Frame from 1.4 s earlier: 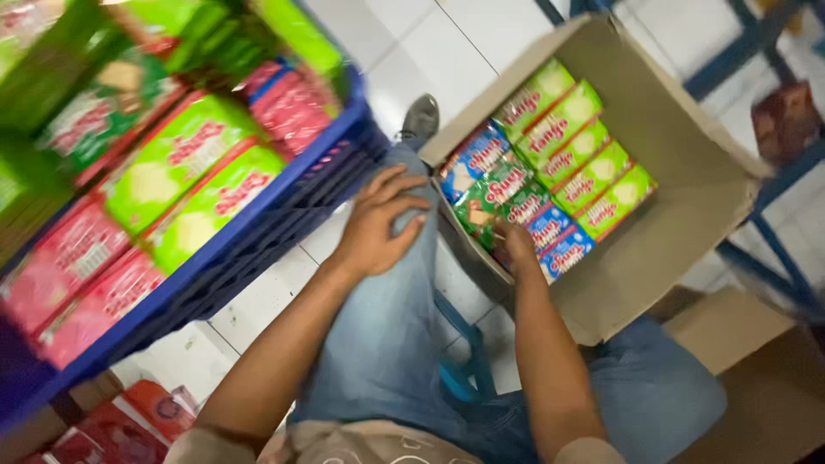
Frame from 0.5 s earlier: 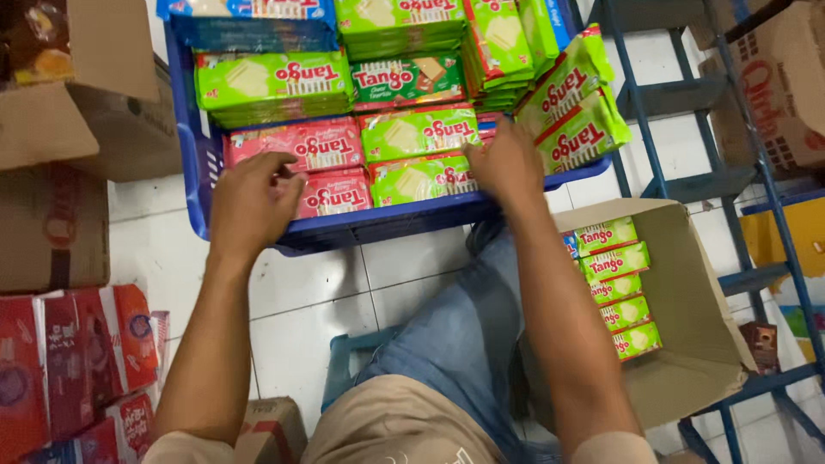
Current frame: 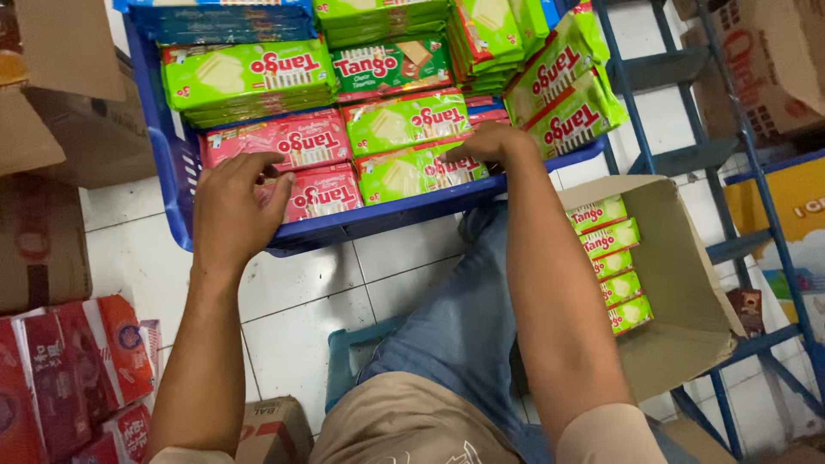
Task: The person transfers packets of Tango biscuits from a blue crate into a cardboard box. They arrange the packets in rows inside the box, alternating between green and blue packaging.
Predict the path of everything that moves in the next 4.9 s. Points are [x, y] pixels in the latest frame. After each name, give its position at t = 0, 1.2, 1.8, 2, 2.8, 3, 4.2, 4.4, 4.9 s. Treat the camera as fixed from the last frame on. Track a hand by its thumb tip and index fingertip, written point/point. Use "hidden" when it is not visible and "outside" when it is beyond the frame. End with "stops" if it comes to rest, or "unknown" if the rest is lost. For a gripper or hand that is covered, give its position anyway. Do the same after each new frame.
stack of light green Tango packets: [418, 171] [647, 180] [667, 310] [634, 300] [615, 266] [622, 249] [616, 244] stops
right hand: [445, 160]/[476, 148] [731, 212]/[782, 197] [648, 315]/[650, 280] [609, 300]/[598, 286] [600, 278]/[635, 279] [607, 268]/[638, 260] [538, 299]/[533, 305] [573, 251]/[565, 257] [502, 90]/[507, 80]

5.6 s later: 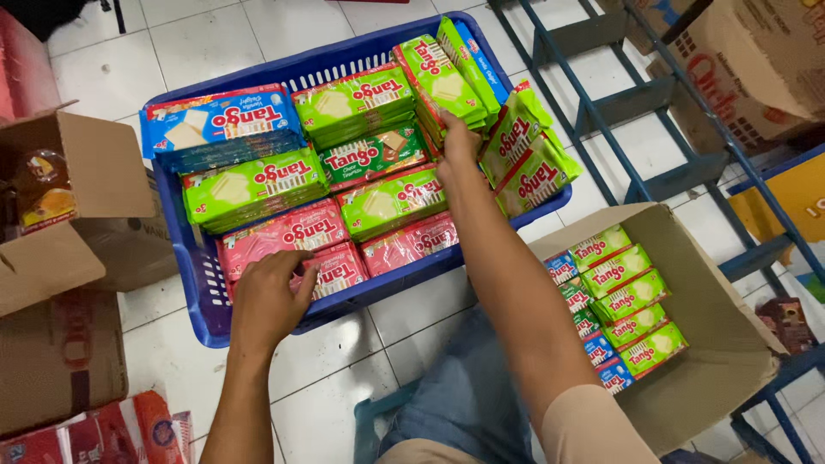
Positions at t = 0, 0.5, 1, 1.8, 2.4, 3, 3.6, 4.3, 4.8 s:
stack of light green Tango packets: [441, 81] [445, 86] [508, 140] [685, 392] [663, 336] [666, 324] [663, 328] [651, 324] [651, 324]
left hand: [315, 276]/[313, 265] [316, 274]/[313, 265] [317, 275]/[316, 267] [665, 337]/[673, 327] [636, 320]/[637, 313] [633, 326]/[638, 317] [629, 327]/[635, 317] [627, 318]/[630, 309] [575, 338]/[584, 321]
right hand: [438, 114]/[452, 130] [449, 103]/[455, 124] [520, 195]/[534, 184] [718, 373]/[695, 376] [689, 330]/[671, 335] [644, 334]/[680, 337] [615, 350]/[641, 334] [606, 363]/[635, 352] [565, 359]/[562, 357]

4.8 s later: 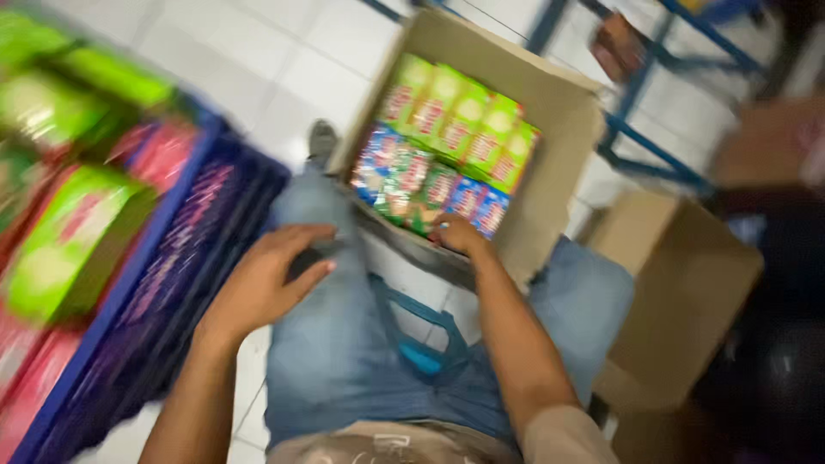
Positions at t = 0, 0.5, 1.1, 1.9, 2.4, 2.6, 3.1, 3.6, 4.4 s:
stack of light green Tango packets: [71, 242] [71, 242] [120, 220] [81, 164] [419, 145] [511, 164] [542, 172] [541, 162] [533, 164]
left hand: [337, 266]/[343, 236] outside outside outside [247, 272]/[236, 273] [415, 208]/[407, 196] [480, 178]/[477, 168] [464, 188]/[467, 180] [469, 206]/[468, 196]
right hand: [433, 236]/[434, 232] [92, 240]/[79, 219] [120, 207]/[168, 172] [89, 175]/[125, 108] [441, 189]/[463, 92] [516, 200]/[521, 142] [509, 202]/[504, 209] [513, 182]/[511, 184] [528, 181]/[542, 175]

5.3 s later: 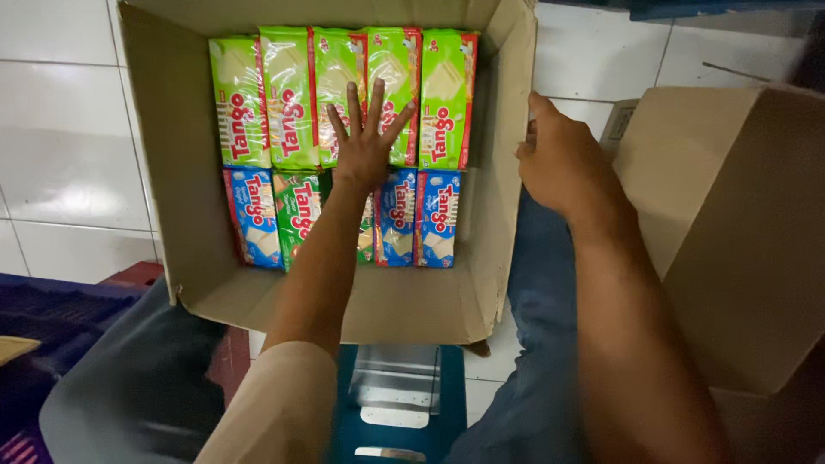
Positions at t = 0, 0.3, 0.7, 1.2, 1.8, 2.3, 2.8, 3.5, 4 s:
left hand: [361, 156]/[414, 106] [387, 149]/[347, 90] [375, 140]/[340, 85] [320, 121]/[259, 87] [168, 288]/[154, 239] outside/[100, 454] outside/[145, 432] [161, 461]/[172, 435] outside/[129, 447]
right hand: [527, 154]/[530, 105] [526, 155]/[531, 110] [516, 149]/[532, 105] [510, 152]/[530, 115] [493, 98]/[529, 61] outside outside outside outside

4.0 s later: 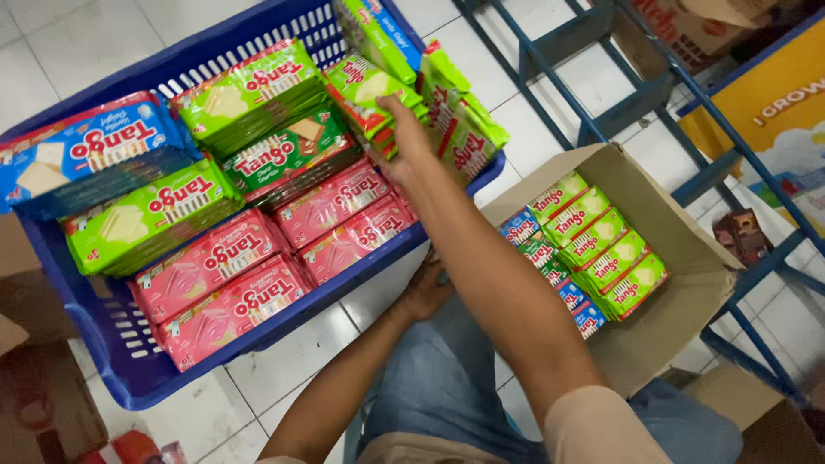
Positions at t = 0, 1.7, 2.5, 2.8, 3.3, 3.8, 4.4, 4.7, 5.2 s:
stack of light green Tango packets: [373, 98] [611, 247] [574, 198] [571, 195] stops
stack of light green Tango packets: [152, 215] [152, 215] [152, 215] [152, 215] [152, 215] [152, 215] [152, 215] [171, 226] [171, 231]
left hand: [464, 287]/[469, 265] [364, 379]/[342, 361] [468, 238]/[459, 253] [471, 230]/[463, 239] [438, 362]/[415, 329] [449, 370]/[437, 321] [447, 355]/[445, 316] stops
right hand: [377, 108]/[387, 117] [649, 247]/[650, 247] [566, 199]/[608, 192] [564, 194]/[600, 186] [545, 246]/[561, 234] [531, 242]/[530, 233] [285, 146]/[297, 158] [201, 205]/[258, 182] [210, 222]/[253, 191]

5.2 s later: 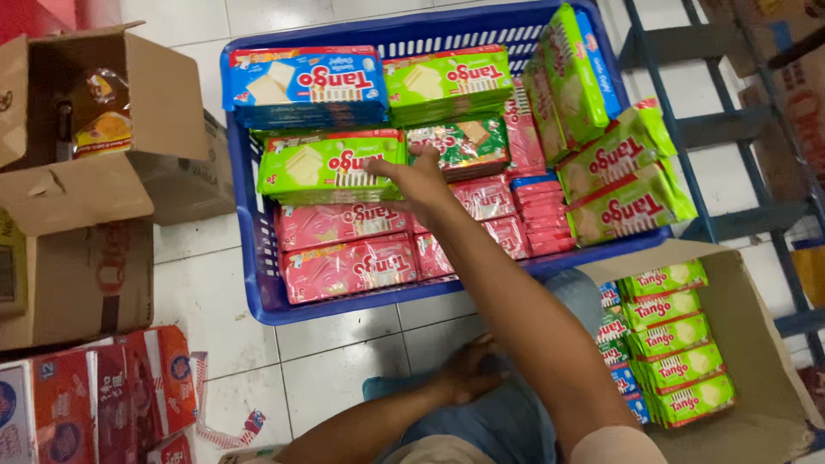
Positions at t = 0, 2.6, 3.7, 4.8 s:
stack of light green Tango packets: [331, 165] [688, 303] [689, 302] [719, 315]
left hand: [512, 382]/[520, 354] [644, 321]/[643, 311] [658, 284]/[631, 291] [690, 335]/[709, 317]
right hand: [368, 171]/[404, 157] [675, 345]/[689, 341] [765, 419]/[764, 397] [763, 421]/[757, 402]

